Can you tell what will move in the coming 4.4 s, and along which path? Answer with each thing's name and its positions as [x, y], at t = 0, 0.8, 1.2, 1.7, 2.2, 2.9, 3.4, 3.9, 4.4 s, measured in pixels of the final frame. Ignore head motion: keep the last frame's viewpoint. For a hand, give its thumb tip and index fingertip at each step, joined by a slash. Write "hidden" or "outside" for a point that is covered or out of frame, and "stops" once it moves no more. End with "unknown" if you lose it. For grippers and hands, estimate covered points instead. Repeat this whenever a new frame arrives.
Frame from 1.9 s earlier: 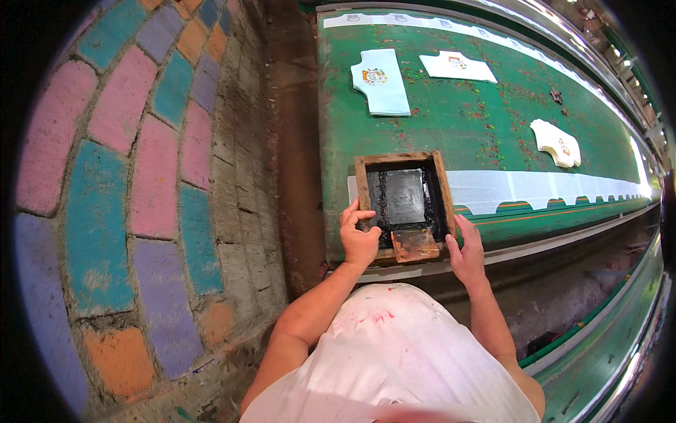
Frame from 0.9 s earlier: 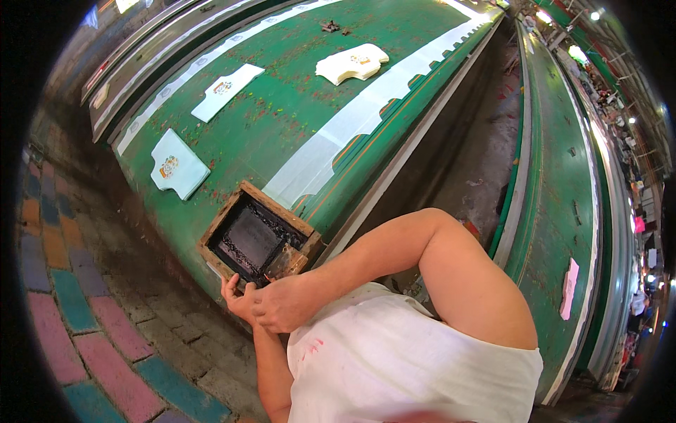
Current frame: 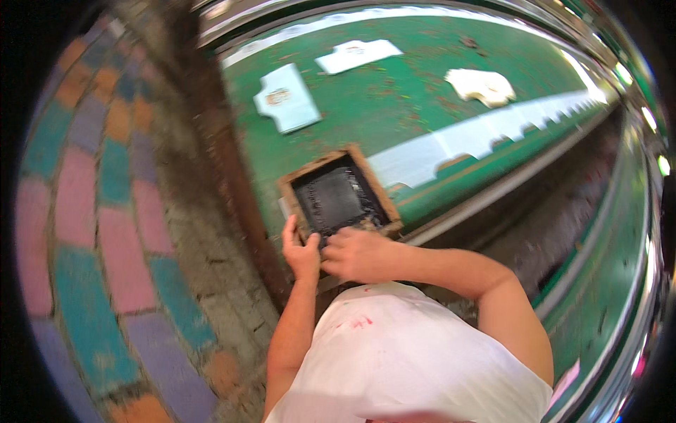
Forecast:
wooden screen printing frame: [338, 201] [336, 205] [339, 207] [337, 207] [336, 205] [394, 173] [418, 167] stops
small wooden squeegee: [361, 229] [349, 236] [336, 192] [338, 214] [351, 242] [416, 211] [438, 197] [431, 180] [409, 151]
left hand: [313, 236]/[292, 216] [317, 237]/[301, 217] [311, 229]/[296, 215] [310, 230]/[295, 213] [312, 233]/[299, 215] [367, 213]/[363, 196] [390, 203]/[385, 189] stops
right hand: [344, 276]/[329, 265] [370, 236]/[351, 231] [350, 187]/[338, 186] [355, 215]/[337, 210] [368, 254]/[358, 241] [445, 204]/[443, 188] [448, 215]/[441, 201] [442, 179]/[429, 179] [419, 154]/[404, 151]

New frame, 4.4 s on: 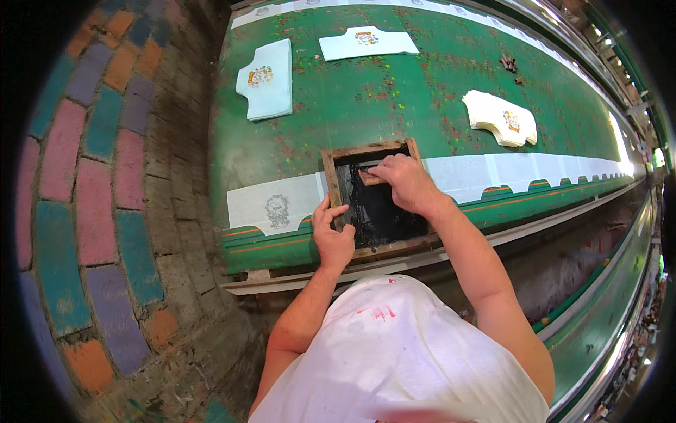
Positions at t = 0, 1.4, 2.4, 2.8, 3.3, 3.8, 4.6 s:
wooden screen printing frame: [378, 198] [467, 184] stops
small wooden squeegee: [377, 174] [471, 225] [466, 172] [466, 184] [473, 226] stops
stack of yellow printed shirt panels: [501, 117] [501, 117] [501, 117] [501, 117] [501, 117] [501, 117] [485, 123]
left hand: [346, 226]/[345, 209] [427, 209]/[429, 194] [428, 204]/[428, 194] [429, 204]/[429, 191] [428, 204]/[425, 187] [440, 166]/[431, 142] [455, 103]/[432, 112]
right hand: [390, 181]/[372, 172] [496, 223]/[498, 210] [476, 174]/[463, 171] [474, 190]/[462, 180] [476, 238]/[470, 222] [532, 156]/[529, 148] [519, 124]/[509, 129]

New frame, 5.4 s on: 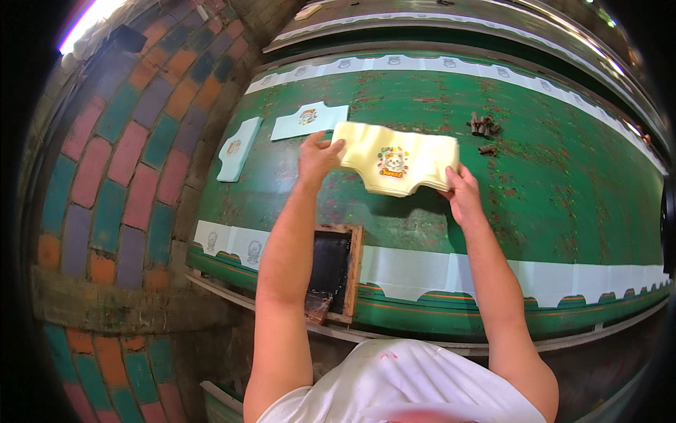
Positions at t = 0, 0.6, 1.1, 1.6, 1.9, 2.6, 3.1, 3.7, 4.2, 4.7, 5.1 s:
wooden screen printing frame: [322, 270] [322, 270] [323, 268] [393, 278] [406, 282] [404, 280] [404, 282] [404, 281] [417, 281] [493, 291] [494, 289]
small wooden squeegee: [316, 307] [316, 307] [316, 307] [387, 323] [395, 325] [398, 316] [407, 260] [391, 324] [411, 330] [490, 335] [491, 334]
left hand: [342, 141]/[328, 135] [277, 247]/[274, 242] [296, 277]/[296, 258] [360, 293]/[362, 281] [378, 295]/[378, 283] [371, 292]/[372, 281] [368, 294]/[370, 285] [372, 294]/[372, 277] [378, 299]/[380, 287] [454, 308]/[459, 297] [455, 304]/[459, 293]
right hand: [448, 170]/[451, 161] [458, 264]/[462, 252] [365, 312]/[373, 293] [427, 326]/[436, 310] [409, 341]/[406, 328] [416, 315]/[407, 309] [422, 263]/[409, 253] [403, 333]/[394, 321] [446, 333]/[456, 318] [509, 336]/[517, 324] [487, 341]/[487, 328]

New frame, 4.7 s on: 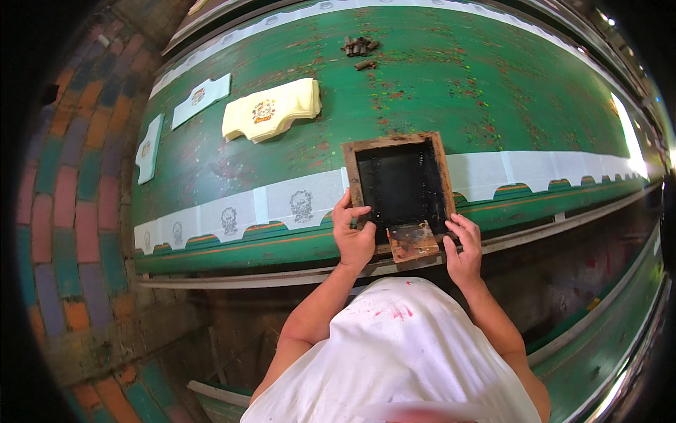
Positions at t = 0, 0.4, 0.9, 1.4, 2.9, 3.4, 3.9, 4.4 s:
wooden screen printing frame: [399, 194] [403, 192] [404, 193] [403, 193] [478, 181] stops
small wooden squeegee: [412, 241] [409, 239] [403, 191] [402, 193] [483, 225] [481, 225] [485, 210] [514, 187]
left hand: [368, 224]/[366, 210] [370, 221]/[368, 208] [368, 212]/[364, 199] [365, 211]/[358, 193] [449, 209]/[452, 195] [445, 210]/[446, 195] [441, 197]/[431, 177] [449, 198]/[434, 171]
right hand: [441, 240]/[444, 224] [415, 250]/[407, 235] [419, 191]/[401, 190] [414, 199]/[397, 187] [513, 227]/[517, 207] [512, 228]/[515, 209] [502, 218]/[499, 206] [511, 196]/[515, 192]

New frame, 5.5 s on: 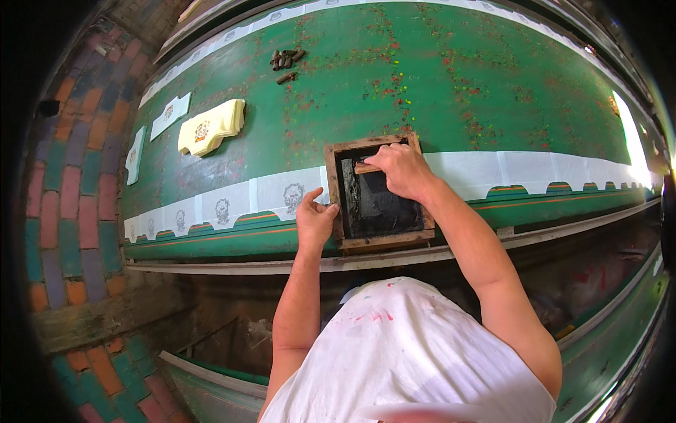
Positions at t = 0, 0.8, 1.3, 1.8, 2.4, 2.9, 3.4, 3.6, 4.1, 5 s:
wooden screen printing frame: [379, 190] [382, 190] [382, 186] [458, 181] [465, 182] [470, 182] [470, 180] [468, 182] [485, 174] [529, 178]
small wooden squeegee: [372, 166] [381, 237] [390, 237] [466, 227] [477, 223] [470, 148] [475, 208] [475, 222] [492, 224] [542, 215]
left hand: [336, 207]/[321, 191] [345, 211]/[334, 188] [349, 220]/[348, 198] [424, 211]/[426, 195] [435, 209]/[433, 193] [440, 209]/[439, 191] [441, 208]/[438, 186] [440, 208]/[436, 183] [453, 205]/[458, 190] [506, 201]/[510, 188]
right hand: [389, 167]/[372, 162] [392, 251]/[383, 238] [429, 239]/[433, 220] [498, 230]/[501, 213] [483, 232]/[476, 220] [482, 149]/[469, 143] [487, 211]/[474, 203] [485, 232]/[474, 220] [519, 226]/[522, 210] [546, 224]/[544, 213]

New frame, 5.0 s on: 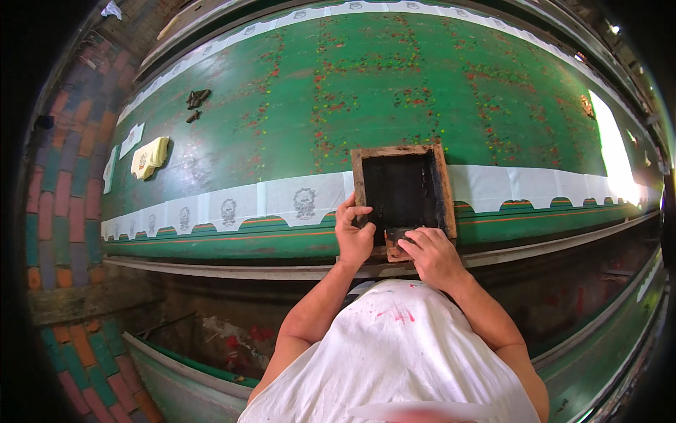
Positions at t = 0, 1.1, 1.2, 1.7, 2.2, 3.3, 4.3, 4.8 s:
wooden screen printing frame: [402, 198] [403, 200] [403, 198] [414, 194] [485, 194] [485, 199] [508, 188] [536, 192]
small wooden squeegee: [402, 244] [402, 228] [402, 238] [423, 244] [495, 235] [491, 188] [515, 234] [548, 229]
left hand: [368, 225]/[369, 211] [368, 217]/[365, 202] [368, 218]/[364, 201] [378, 224]/[380, 207] [450, 219]/[455, 204] [453, 216]/[455, 198] [477, 216]/[486, 202] [515, 214]/[520, 201]
right hand: [412, 255]/[404, 242] [418, 234]/[403, 225] [417, 243]/[404, 234] [456, 244]/[462, 227] [518, 239]/[521, 225] [497, 191]/[484, 182] [534, 238]/[538, 224] [559, 238]/[562, 226]

